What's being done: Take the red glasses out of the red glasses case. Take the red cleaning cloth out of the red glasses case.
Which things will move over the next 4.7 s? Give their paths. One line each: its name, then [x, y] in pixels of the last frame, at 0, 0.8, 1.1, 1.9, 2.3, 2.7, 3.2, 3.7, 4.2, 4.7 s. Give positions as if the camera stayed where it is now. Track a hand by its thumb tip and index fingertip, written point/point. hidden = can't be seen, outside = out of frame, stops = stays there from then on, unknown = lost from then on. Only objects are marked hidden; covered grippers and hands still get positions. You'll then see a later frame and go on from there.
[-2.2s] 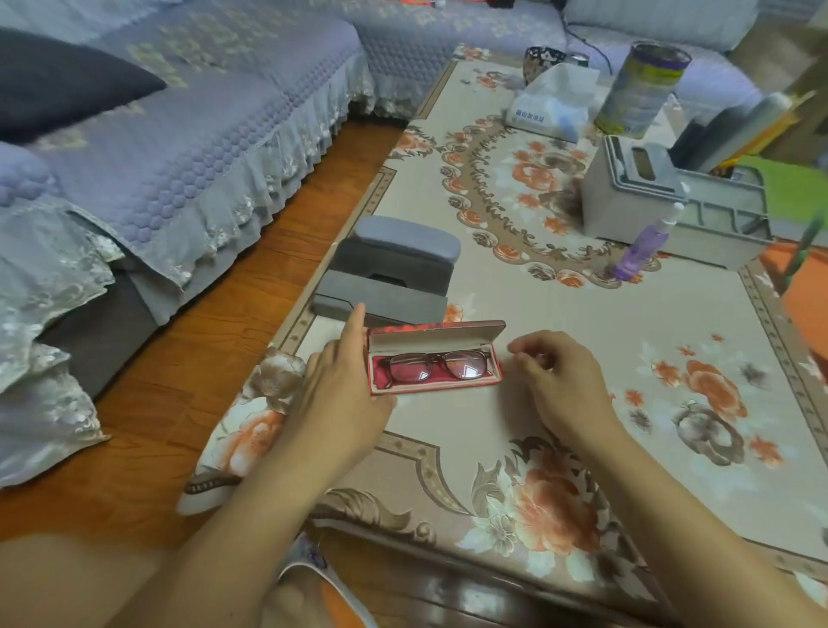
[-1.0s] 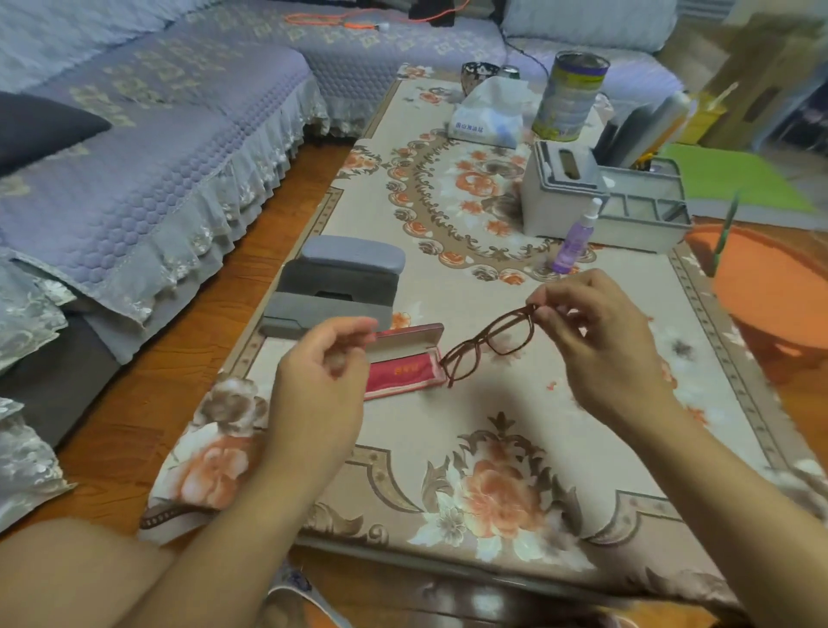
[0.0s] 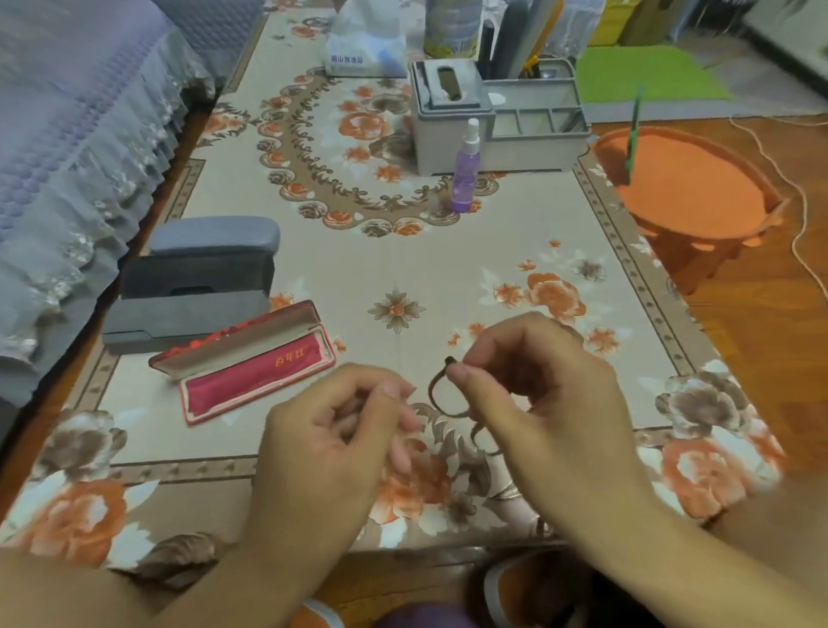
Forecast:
red-framed glasses: [466, 412] [418, 375] [443, 364] [491, 320] [482, 321] [482, 321] [482, 321] [482, 321] [482, 321] [493, 318]
red cleaning cloth: [255, 375] [255, 375] [255, 375] [255, 375] [236, 380] [235, 376] [270, 441] [337, 382] [318, 474] [346, 491]
left hand: [406, 371]/[421, 397] [359, 376]/[377, 380] [384, 393]/[393, 380] [269, 362]/[295, 335] [169, 424]/[193, 394] [166, 424]/[190, 395] [233, 417]/[273, 414] [317, 401]/[333, 369] [221, 383]/[241, 351] [364, 389]/[385, 376]
right hand: [452, 367]/[467, 370] [474, 364]/[498, 381] [504, 373]/[512, 397] [543, 300]/[532, 291] [285, 385]/[259, 381] [278, 380]/[273, 386] [242, 431]/[269, 440] [317, 342]/[343, 365] [330, 536]/[319, 536] [542, 318]/[542, 340]

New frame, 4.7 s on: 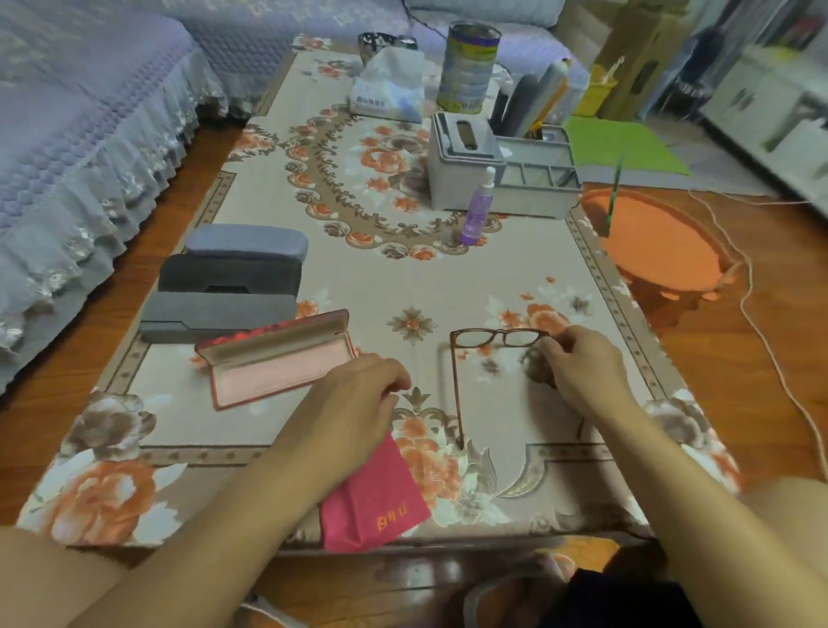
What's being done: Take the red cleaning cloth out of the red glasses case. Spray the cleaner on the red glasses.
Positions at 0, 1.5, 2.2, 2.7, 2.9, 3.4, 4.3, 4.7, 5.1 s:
red-framed glasses: [499, 338] [407, 335] [427, 328] [461, 335] [462, 337] [464, 340] [457, 332] [468, 295] [515, 269]
purple spray bottle: [477, 211] [602, 225] [563, 395] [542, 355] [542, 360] [531, 364] [607, 336] [669, 333] [715, 348]
left hand: [391, 388]/[409, 378] [361, 331]/[362, 318] [383, 335]/[387, 316] [417, 343]/[419, 329] [418, 345]/[420, 331] [421, 348]/[422, 336] [410, 340]/[409, 325] [420, 294]/[417, 289] [477, 277]/[476, 269]
right hand: [543, 340]/[543, 359] [587, 225]/[594, 193] [541, 408]/[485, 303] [505, 366]/[510, 291] [499, 379]/[501, 295] [492, 381]/[487, 313] [566, 345]/[591, 274] [598, 334]/[653, 260] [604, 350]/[658, 271]

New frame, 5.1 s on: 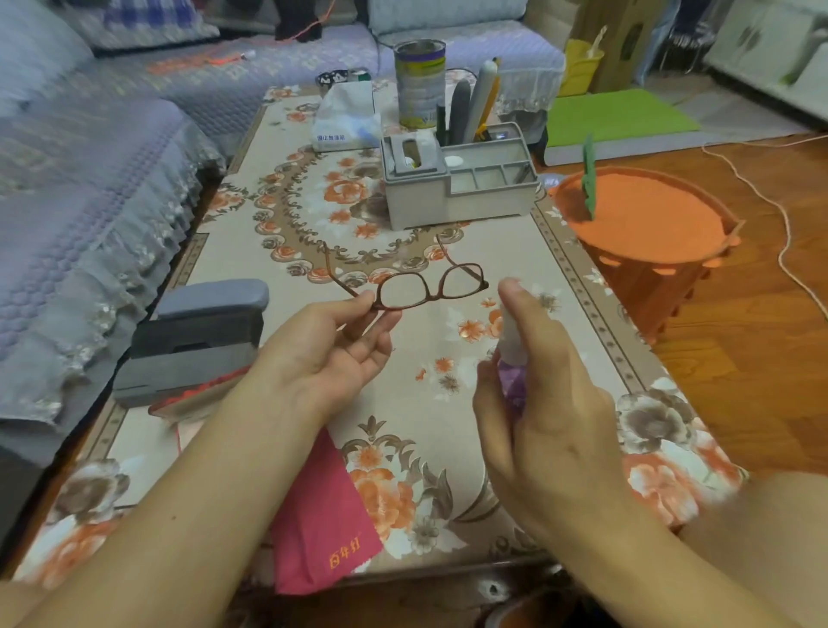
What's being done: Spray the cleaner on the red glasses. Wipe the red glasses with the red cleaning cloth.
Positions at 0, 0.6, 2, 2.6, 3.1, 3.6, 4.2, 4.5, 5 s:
red-framed glasses: [433, 287] [419, 266] [325, 347] [289, 331] [284, 329] [285, 327] [358, 396] [375, 411] [376, 416]
red cleaning cloth: [321, 515] [321, 515] [321, 515] [321, 515] [321, 515] [319, 503] [471, 296] [457, 346] [327, 342]
purple spray bottle: [512, 369] [573, 342] [474, 244] [465, 248] [451, 244] stops
left hand: [384, 305]/[381, 298] [367, 286]/[366, 276] [265, 343]/[264, 328] [226, 334]/[225, 319] [224, 330]/[220, 315] [226, 330]/[220, 316] [297, 366]/[302, 353] [319, 381]/[320, 367] [330, 381]/[322, 364]
right hand: [485, 367]/[507, 282] [540, 337]/[586, 251] [472, 238]/[476, 231] [455, 267]/[469, 253] [320, 478]/[348, 465] [337, 483]/[353, 491] [477, 282]/[463, 277] [455, 300]/[432, 285] [321, 293]/[307, 263]

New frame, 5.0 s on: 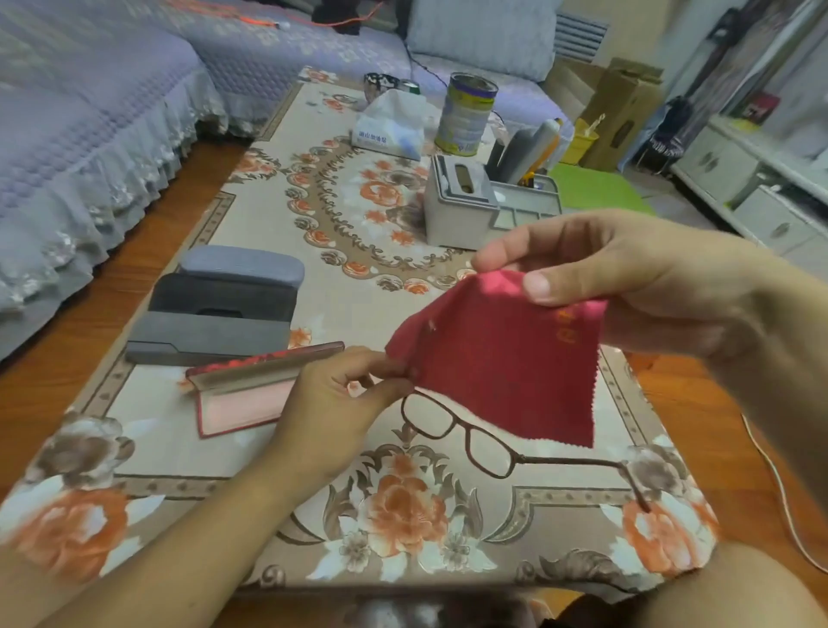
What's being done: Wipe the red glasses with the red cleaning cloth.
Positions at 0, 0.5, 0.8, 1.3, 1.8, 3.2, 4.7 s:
red-framed glasses: [461, 427] [505, 510] [495, 483] [493, 467] [458, 507] [464, 486] [425, 450]
red cleaning cloth: [511, 354] [473, 429] [437, 446] [434, 461] [421, 490] [409, 470] [530, 460]
left hand: [409, 383]/[417, 366] [428, 397]/[433, 375] [420, 389]/[430, 363] [429, 404]/[435, 377] [418, 414]/[429, 396] [420, 399]/[427, 387] [398, 375]/[411, 364]
right hand: [532, 308]/[484, 273] [465, 352]/[452, 339] [460, 329]/[470, 342] [414, 460]/[420, 448] [426, 481]/[410, 478] [410, 419]/[397, 422] [540, 410]/[544, 422]

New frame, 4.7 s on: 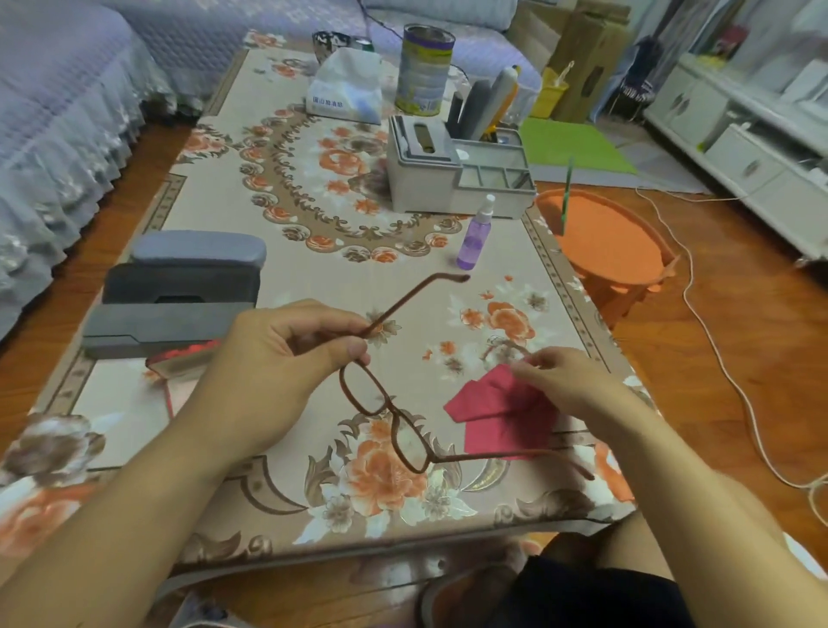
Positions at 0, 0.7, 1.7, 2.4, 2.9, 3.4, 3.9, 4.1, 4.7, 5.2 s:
red-framed glasses: [389, 410] [395, 419] [387, 410] [388, 413] [395, 398] [406, 405] [406, 441] [393, 447] [398, 452] [416, 425]
red cleaning cloth: [505, 412] [482, 374] [491, 387] [489, 407] [477, 360] [342, 404] [350, 451] [334, 458] [342, 460] [353, 418]
left hand: [356, 340]/[368, 328] [366, 351]/[378, 336] [347, 337]/[356, 321] [350, 337]/[362, 324] [352, 331]/[362, 319] [361, 337]/[365, 320] [373, 348]/[378, 333] [371, 347]/[375, 336] [377, 358]/[386, 350] [373, 341]/[380, 328]
right hand: [511, 363]/[516, 374] [539, 386]/[511, 333] [526, 357]/[500, 317] [534, 338]/[524, 337] [471, 325]/[482, 331] [429, 289]/[379, 365] [361, 422]/[355, 427] [370, 417]/[347, 440] [377, 434]/[340, 439] [372, 372]/[348, 389]

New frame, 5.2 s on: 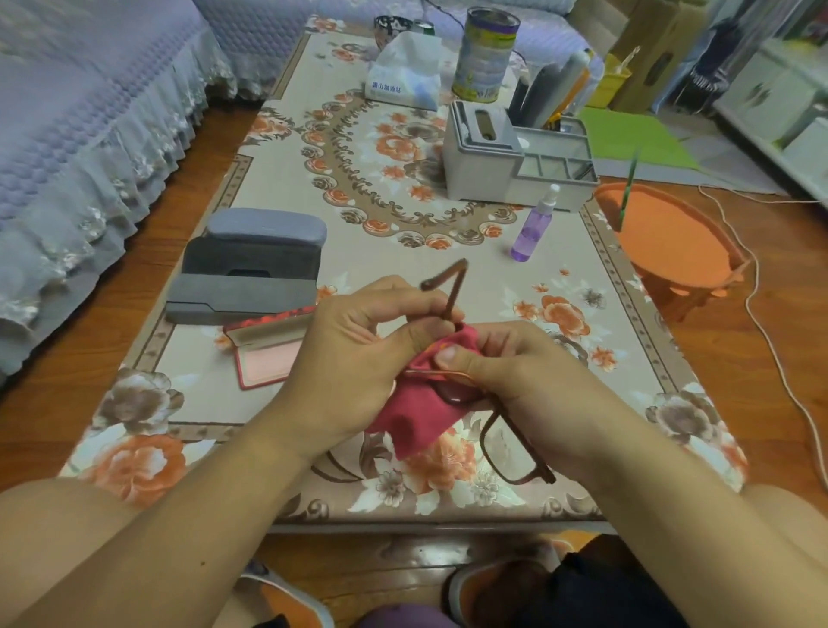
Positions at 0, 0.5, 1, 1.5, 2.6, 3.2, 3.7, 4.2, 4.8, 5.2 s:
red-framed glasses: [488, 408] [491, 397] [547, 374] [640, 356] [530, 342] [568, 344] [592, 346] [581, 345] [572, 340] [585, 338]
red cleaning cloth: [427, 395] [441, 382] [535, 359] [629, 338] [675, 324] [635, 385] [597, 396] [607, 385] [637, 380] [575, 396]
left hand: [448, 323]/[457, 309] [445, 326]/[460, 309] [636, 333]/[656, 330] [683, 278]/[711, 274] [505, 281]/[489, 272] [536, 288]/[523, 277] [570, 277]/[559, 261] [560, 281]/[540, 266] [554, 280]/[532, 264] [561, 269]/[553, 250]
right hand: [442, 353]/[417, 368] [458, 342]/[429, 360] [549, 328]/[529, 330] [613, 335]/[589, 333] [661, 317]/[613, 263] [574, 329]/[559, 302] [555, 376]/[560, 391] [588, 368]/[558, 366] [577, 337]/[591, 333] [562, 382]/[545, 382]

